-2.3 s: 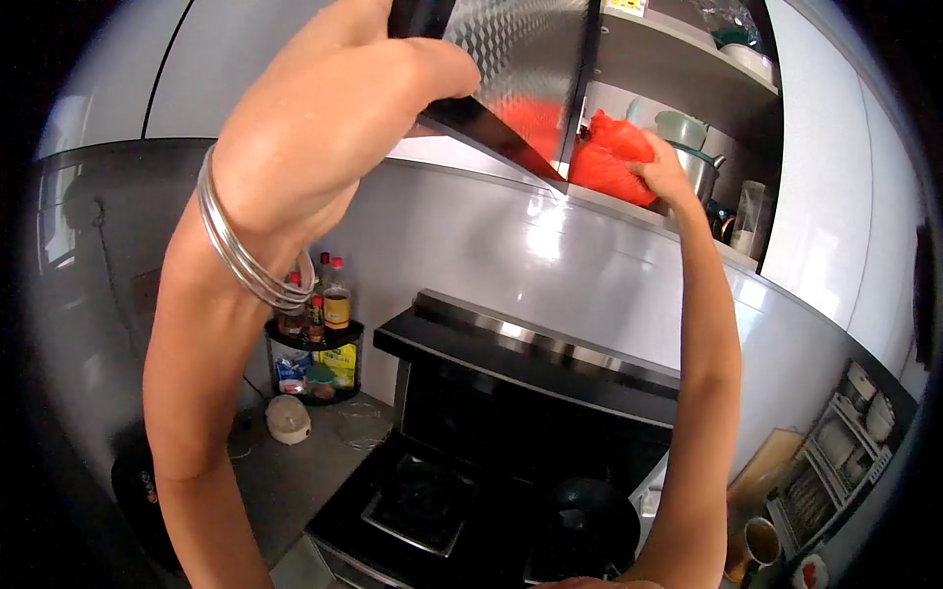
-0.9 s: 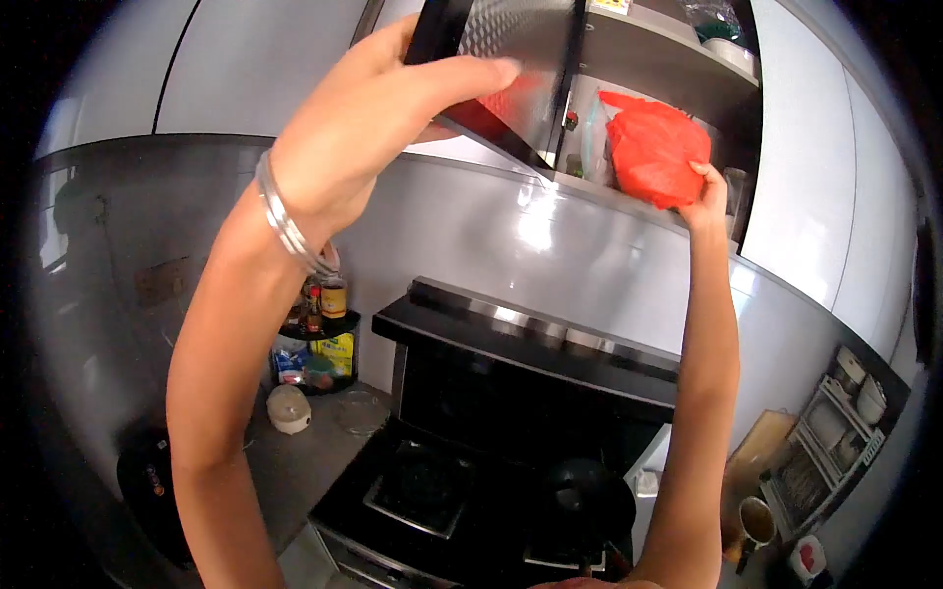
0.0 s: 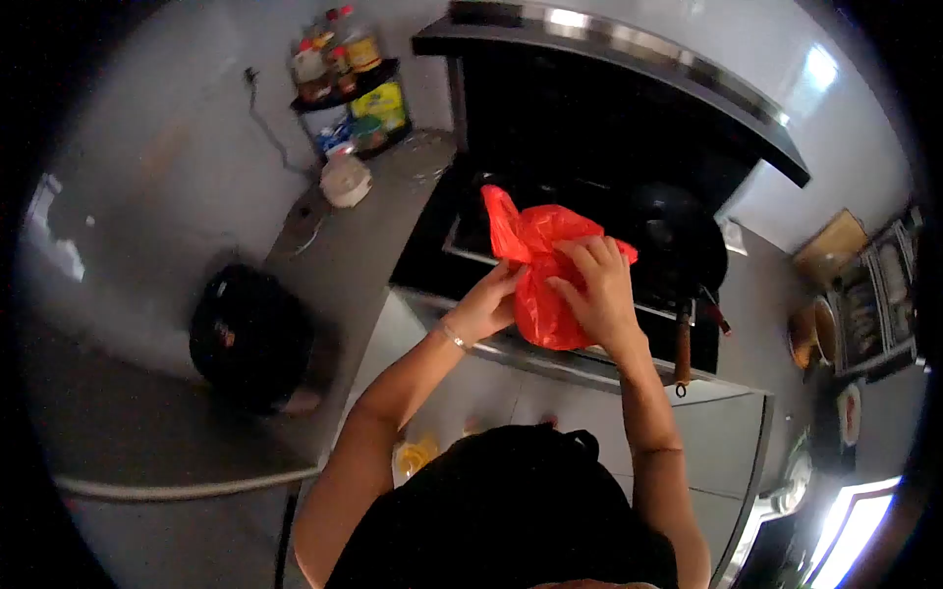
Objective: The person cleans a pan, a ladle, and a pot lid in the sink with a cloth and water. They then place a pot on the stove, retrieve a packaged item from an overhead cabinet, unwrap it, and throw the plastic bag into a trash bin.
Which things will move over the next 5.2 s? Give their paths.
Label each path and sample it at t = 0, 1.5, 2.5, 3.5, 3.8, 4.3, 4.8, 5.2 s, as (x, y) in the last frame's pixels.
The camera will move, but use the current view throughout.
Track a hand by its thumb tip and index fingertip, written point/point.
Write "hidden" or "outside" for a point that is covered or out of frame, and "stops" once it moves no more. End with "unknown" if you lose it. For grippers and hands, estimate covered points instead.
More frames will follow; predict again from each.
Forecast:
red plastic bag: (553, 272) (506, 349) (490, 344) (511, 356) (512, 347) (514, 333) (515, 320) (466, 313)
silver scouring cloth: hidden hidden hidden hidden (491, 337) (546, 297) (620, 273) (586, 287)
left hand: (523, 268)/(537, 247) (468, 342)/(459, 330) (486, 325)/(497, 305) unknown
right hand: (566, 278)/(573, 249) (536, 320)/(532, 311) (530, 324)/(516, 306) (541, 323)/(533, 308) (552, 340)/(541, 328) (545, 300)/(546, 290) (649, 242)/(639, 231) (566, 288)/(555, 232)

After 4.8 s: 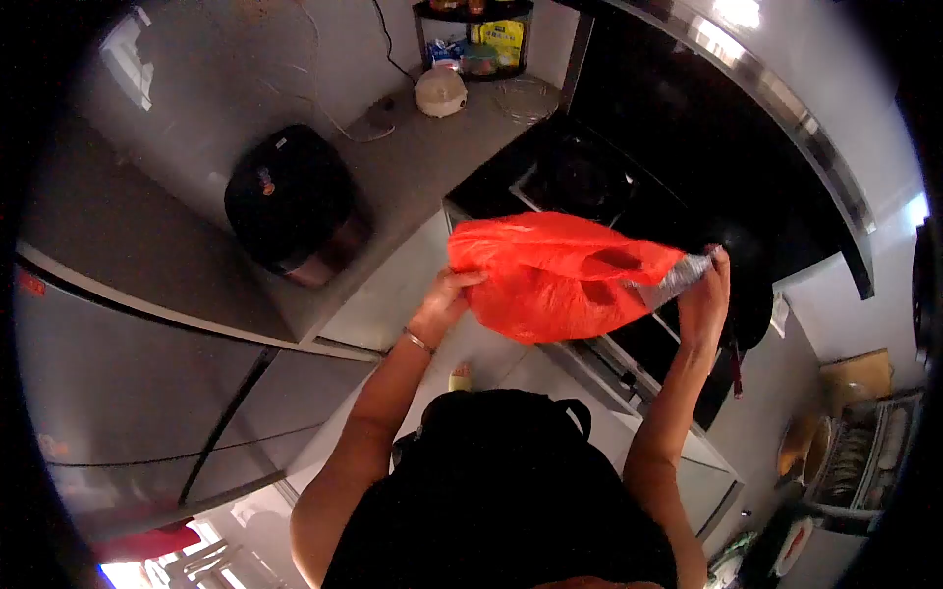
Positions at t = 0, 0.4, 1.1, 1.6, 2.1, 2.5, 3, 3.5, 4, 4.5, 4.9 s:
red plastic bag: (553, 280) (509, 248) (558, 251) (556, 192) (591, 188) (568, 196) (512, 220) (544, 253) (612, 283) (612, 268) (507, 237)
silver scouring cloth: (676, 277) (641, 269) (628, 289) (618, 305) (596, 299) (583, 297) (614, 315) (722, 399) (725, 428) (736, 397) (736, 397)
left hand: (483, 272)/(485, 246) (467, 243)/(468, 221) (543, 293)/(561, 254) (532, 208)/(535, 163) (573, 201)/(564, 154) (547, 204)/(546, 170) (502, 200)/(523, 191) (540, 249)/(552, 238) (597, 283)/(600, 273) (594, 264)/(604, 256) (481, 232)/(498, 218)
right hand: (715, 261)/(709, 247) (621, 259)/(631, 203) (570, 241)/(550, 222) (608, 273)/(610, 214) (641, 234)/(610, 223) (590, 255)/(599, 224) (634, 282)/(631, 272) (758, 393)/(748, 379) (753, 430)/(748, 427) (875, 310)/(886, 300) unknown

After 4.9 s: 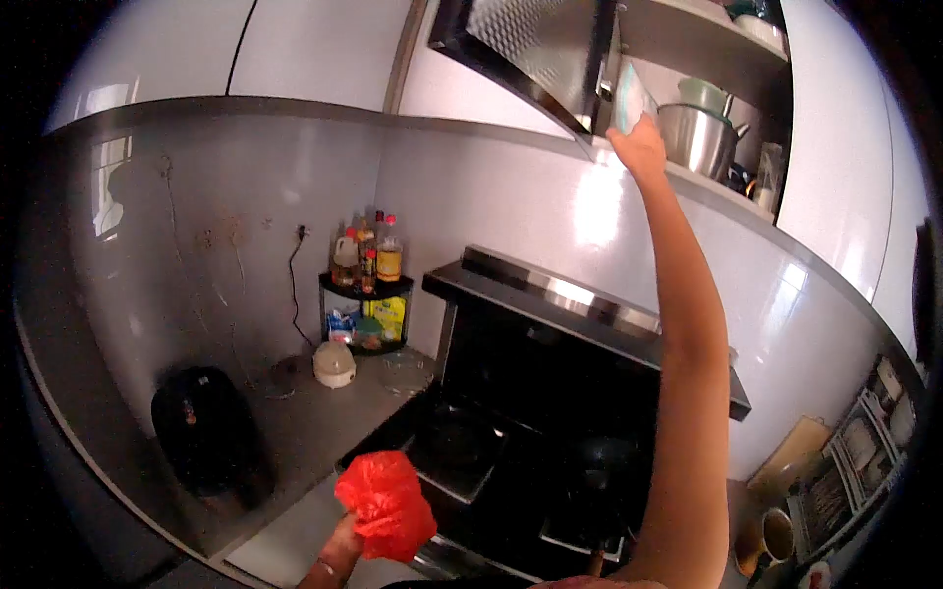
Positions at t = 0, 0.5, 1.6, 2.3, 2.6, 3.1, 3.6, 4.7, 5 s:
red plastic bag: (387, 504) (361, 491) (394, 419) (330, 448) (341, 453) (326, 451) (317, 462) (339, 487) (337, 484)
plastic package of pink-dotted cloths: (632, 97) (680, 108) (474, 415) (408, 430) (410, 448) (379, 426) (368, 421) (346, 417) (353, 416)
plastic package top strip: hidden hidden hidden hidden hidden hidden hidden (308, 355) (328, 362)
left hand: (367, 500)/(379, 489) (341, 484)/(354, 474) (369, 422)/(399, 400) (329, 425)/(355, 406) (326, 442)/(350, 425) (312, 444)/(334, 428) (310, 440)/(330, 428) (329, 470)/(334, 453) (326, 472)/(331, 455)
right hand: (616, 133)/(638, 123) (678, 136)/(685, 128) (527, 475)/(521, 454) (497, 448)/(483, 439) (451, 504)/(424, 497) (446, 479)/(458, 460) (446, 475)/(454, 469) (424, 427)/(421, 418) (402, 413)/(405, 393)

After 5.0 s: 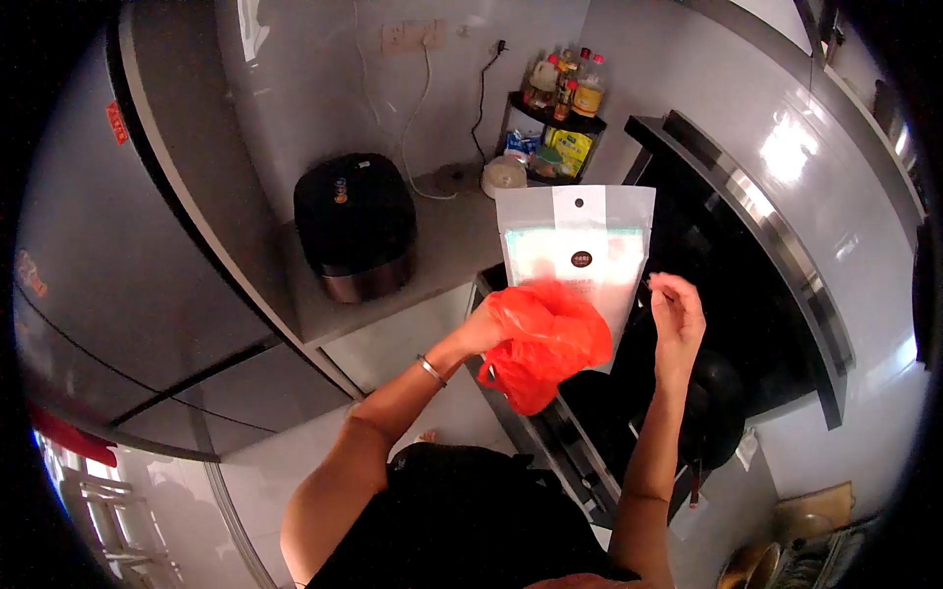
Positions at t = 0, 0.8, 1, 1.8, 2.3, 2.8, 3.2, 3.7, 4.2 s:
red plastic bag: (542, 342) (571, 365) (572, 372) (571, 391) (595, 401) (604, 367) (604, 413) (599, 432) (547, 450)
plastic package of pink-dotted cloths: (576, 268) (602, 312) (592, 317) (567, 352) (618, 349) (582, 329) (613, 375) (630, 393) (608, 437)
plastic package top strip: (578, 205) hidden hidden hidden (654, 384) (637, 298) (669, 334) (675, 374) (555, 564)
left hand: (537, 327)/(544, 307) (573, 340)/(589, 332) (577, 346)/(591, 336) (583, 365)/(597, 361) (602, 378)/(613, 370) (599, 354)/(617, 341) (588, 403)/(608, 385) (584, 412)/(605, 391) (553, 427)/(572, 413)
right hand: (654, 294)/(664, 274) (594, 312)/(603, 296) (585, 308)/(597, 313) (610, 354)/(628, 349) (631, 344)/(639, 339) (644, 300)/(632, 307) (704, 306)/(687, 315) (721, 374)/(707, 373) (608, 569)/(599, 560)

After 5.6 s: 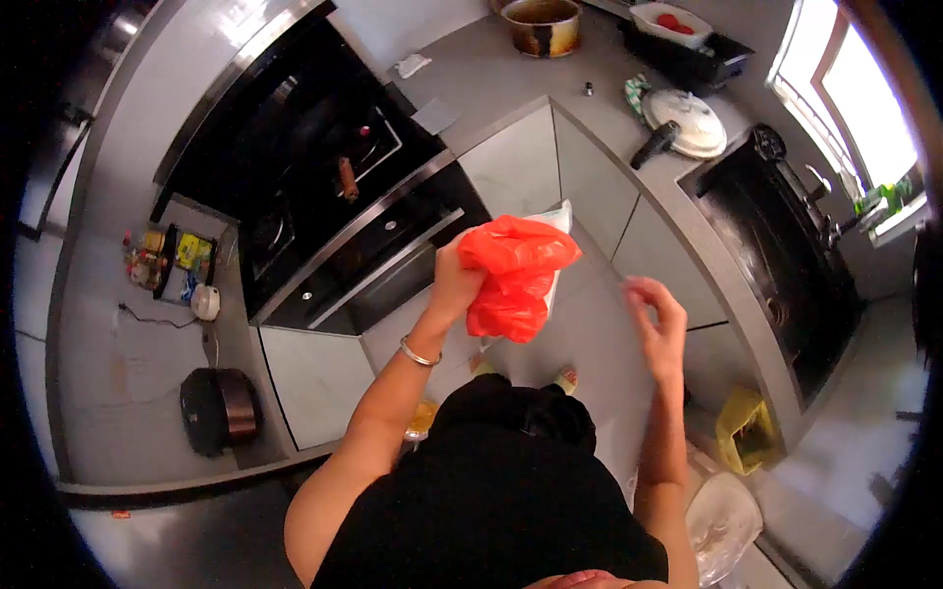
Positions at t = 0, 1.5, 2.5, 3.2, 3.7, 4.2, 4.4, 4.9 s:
red plastic bag: (514, 274) (420, 242) (428, 265) (399, 272) (378, 298) (373, 303) (419, 298) (411, 302)
plastic package of pink-dotted cloths: (551, 236) (424, 321) hidden (375, 206) (407, 250) (446, 210) (441, 222) (417, 233)
silver scouring cloth: hidden hidden hidden (582, 251) (475, 283) (480, 281) (472, 291) (498, 265)
left hand: (495, 249)/(496, 235) (377, 216)/(393, 216) (392, 234)/(404, 236) (345, 240)/(338, 236) (369, 241)/(371, 233) (386, 234)/(377, 225) (427, 219)/(423, 234) (437, 234)/(431, 237)
right hand: (637, 302)/(636, 289) (477, 261)/(469, 254) (432, 260)/(436, 234) (605, 252)/(607, 240) (446, 262)/(452, 238) (471, 243)/(482, 236) (471, 252)/(478, 244) (510, 267)/(512, 245)

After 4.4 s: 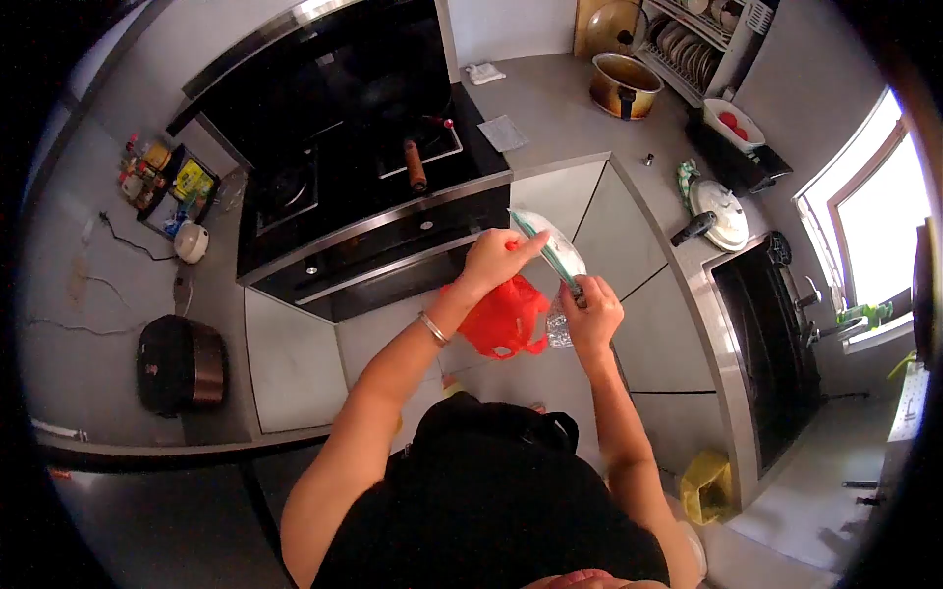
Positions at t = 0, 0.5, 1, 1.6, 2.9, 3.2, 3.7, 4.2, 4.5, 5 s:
red plastic bag: (501, 317) (488, 318) (507, 319) (520, 332) (542, 321) (523, 336) (538, 330) (540, 348) (536, 337) (541, 356)
plastic package of pink-dotted cloths: (548, 250) (514, 252) (529, 242) (529, 253) (538, 238) (545, 242) (524, 252) (532, 277) (560, 290) (554, 296)
silver scouring cloth: (561, 324) (598, 307) (588, 276) (581, 268) (598, 282) (583, 290) (589, 287) (578, 287) (578, 271) (568, 271)
left hand: (536, 243)/(519, 255) (536, 260)/(524, 259) (546, 281)/(534, 275) (549, 280)/(537, 275) (566, 266)/(561, 262) (561, 266)/(554, 266) (563, 272)/(557, 272) (560, 287)/(553, 288) (553, 273)/(546, 273) (557, 279)/(553, 281)
right hand: (570, 288)/(580, 283) (615, 313)/(610, 293) (603, 289)/(606, 277) (583, 299)/(588, 293) (582, 319)/(584, 294) (584, 319)/(580, 303) (587, 303)/(595, 291) (573, 309)/(592, 286) (578, 290)/(587, 268) (567, 285)/(571, 279)

